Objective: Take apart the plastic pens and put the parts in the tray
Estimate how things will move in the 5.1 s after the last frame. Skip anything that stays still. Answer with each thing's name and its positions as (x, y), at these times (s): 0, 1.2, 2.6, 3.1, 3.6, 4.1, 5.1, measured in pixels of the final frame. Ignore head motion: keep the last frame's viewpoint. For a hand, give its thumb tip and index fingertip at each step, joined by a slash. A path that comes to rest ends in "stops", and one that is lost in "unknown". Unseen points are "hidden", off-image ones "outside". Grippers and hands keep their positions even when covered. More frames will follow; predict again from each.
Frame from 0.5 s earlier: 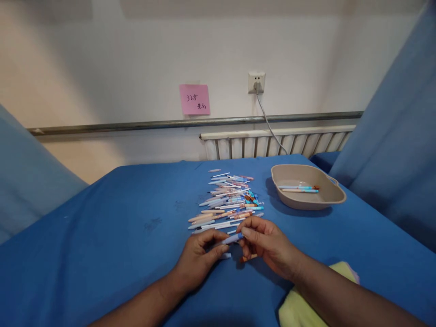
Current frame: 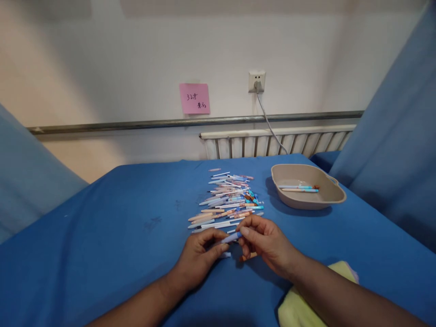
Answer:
light blue pen: (231, 238) (229, 229) (269, 165) (290, 184) (306, 198) stops
pale translucent pen barrel: (225, 255) (225, 255) (225, 255) (225, 255) (225, 255) (225, 255) (217, 262)
left hand: (230, 246)/(232, 244) (230, 235)/(233, 232) (272, 168)/(266, 172) (303, 183)/(301, 179) (302, 182)/(299, 179) (220, 221)/(221, 226) (220, 265)/(224, 262)
right hand: (240, 228)/(239, 232) (259, 201)/(250, 213) (241, 246)/(232, 248) (237, 246)/(225, 240) unknown

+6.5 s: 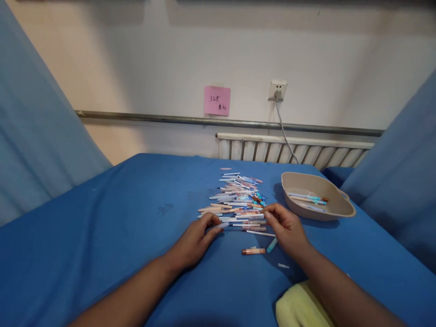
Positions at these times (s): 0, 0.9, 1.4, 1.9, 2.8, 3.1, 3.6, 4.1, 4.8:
pale translucent pen barrel: (218, 226) (217, 225) (221, 233) (239, 252) (237, 229) (236, 231) (232, 236) (232, 234) (232, 241)
white ink refill: (251, 215) (248, 220) (242, 229) (249, 245) (245, 220) (245, 223) (245, 230) (245, 228) hidden
turquoise pen top: (272, 245) (272, 245) hidden hidden (272, 241) (263, 222) (257, 225) (257, 225) (256, 235)
left hand: (221, 227)/(220, 230) (221, 226)/(220, 229) (227, 234)/(229, 235) (249, 251)/(250, 260) (242, 230)/(241, 230) (242, 234)/(241, 230) (240, 238)/(243, 235) (240, 238)/(242, 235) (240, 244)/(246, 241)
right hand: (266, 214)/(262, 217) (266, 216)/(262, 221) (257, 226)/(253, 229) (243, 253)/(235, 232) (281, 241)/(275, 239) (270, 228)/(270, 230) (264, 222)/(265, 228) (264, 221)/(266, 228) (255, 240)/(252, 238)

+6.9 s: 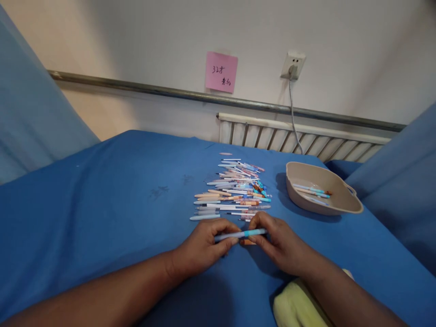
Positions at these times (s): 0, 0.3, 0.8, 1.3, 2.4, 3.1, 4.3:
pale translucent pen barrel: (230, 236) (236, 237) (240, 239) (241, 238) (242, 235) (236, 233) (224, 232)
white ink refill: hidden hidden hidden hidden hidden (245, 227) (236, 217)
turquoise pen top: (255, 233) (260, 232) (261, 220) (259, 223) (261, 215) (273, 205) (249, 226)
orange pen top: (249, 243) (249, 243) (249, 243) (249, 243) (249, 243) (249, 243) (262, 217)
left hand: (238, 240)/(243, 241) (242, 244)/(245, 247) (252, 243)/(243, 233) (244, 233)/(239, 248) (250, 238)/(244, 244) (245, 232)/(243, 234) (237, 222)/(236, 226)
right hand: (252, 237)/(250, 237) (248, 239)/(253, 238) (249, 230)/(252, 232) (250, 233)/(249, 230) (253, 227)/(248, 224) (263, 210)/(260, 212) (257, 218)/(256, 214)

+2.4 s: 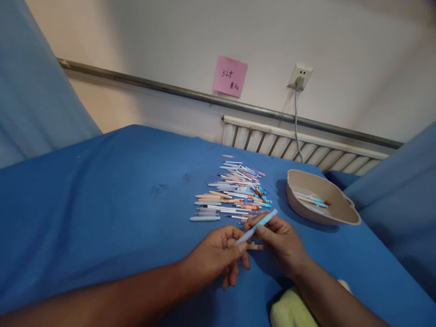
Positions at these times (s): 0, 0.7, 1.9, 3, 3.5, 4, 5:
pale translucent pen barrel: (244, 238) (238, 236) (225, 234) (233, 241) (229, 244) (230, 243) (231, 249)
white ink refill: hidden (247, 230) (238, 220) hidden hidden hidden hidden
turquoise pen top: (266, 219) (276, 210) (250, 230) stops
orange pen top: (254, 247) (254, 247) (264, 221) (256, 231) (254, 239) (252, 238) (245, 250)
left hand: (252, 242)/(245, 247) (247, 235)/(244, 238) (239, 225)/(237, 229) (243, 242)/(241, 234) (240, 250)/(239, 239) (240, 247)/(238, 241) (240, 256)/(244, 247)
right hand: (256, 231)/(251, 228) (265, 215)/(262, 217) (259, 222)/(258, 218) (253, 231)/(255, 230) (246, 243)/(246, 244) (245, 243)/(245, 241) (244, 253)/(246, 257)

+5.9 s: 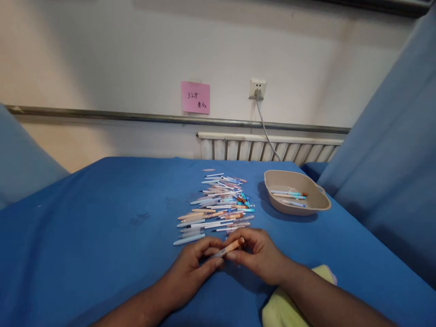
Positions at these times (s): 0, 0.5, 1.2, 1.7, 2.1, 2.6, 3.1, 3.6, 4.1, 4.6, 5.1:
pale translucent pen barrel: (215, 257) (222, 264) (199, 239) (201, 237) (203, 236) (204, 237) (205, 235) (206, 235) (207, 236) (207, 239) (211, 246)
orange pen top: (233, 246) (233, 255) (210, 212) (211, 215) (213, 217) (214, 219) (214, 220) (216, 219) (217, 219) (219, 222) (225, 233)
small white pen plunger: (268, 265) (268, 265) (268, 265) (268, 265) (258, 255) hidden hidden hidden hidden hidden (244, 218)
left hand: (226, 260)/(229, 252) (233, 266)/(231, 268) (208, 226)/(211, 229) (208, 226)/(211, 231) (210, 228)/(211, 235) (211, 229)/(212, 236) (213, 229)/(212, 237) (214, 229)/(212, 237) (215, 229)/(213, 237) (216, 234)/(214, 241) (221, 245)/(220, 246)
right hand: (226, 256)/(228, 252) (230, 264)/(228, 265) (258, 230)/(261, 232) unknown

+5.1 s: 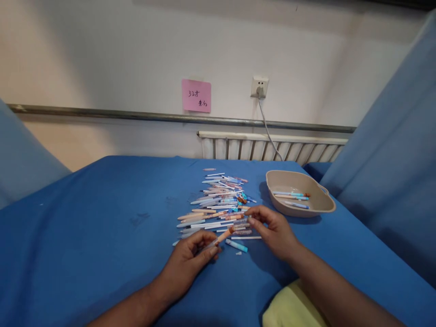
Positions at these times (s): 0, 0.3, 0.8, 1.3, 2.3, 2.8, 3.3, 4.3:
orange pen top: (225, 234) (229, 241) (229, 239) (230, 241) (228, 241) (229, 244) (224, 232) (220, 221)
small white pen plunger: (245, 220) (243, 229) (243, 233) (244, 218) (242, 236) (239, 238) (247, 210) hidden
left hand: (221, 247)/(220, 247) (223, 252)/(222, 253) (222, 252)/(222, 253) (223, 253)/(223, 254) (219, 250)/(221, 250) (222, 256)/(221, 259) (221, 246)/(219, 248) (219, 235)/(217, 240)
right hand: (251, 219)/(246, 217) (248, 223)/(246, 224) (243, 226)/(247, 233) (247, 217)/(242, 222) (245, 236)/(239, 242) (238, 234)/(247, 240) (255, 208)/(252, 215) (240, 212)/(238, 210)

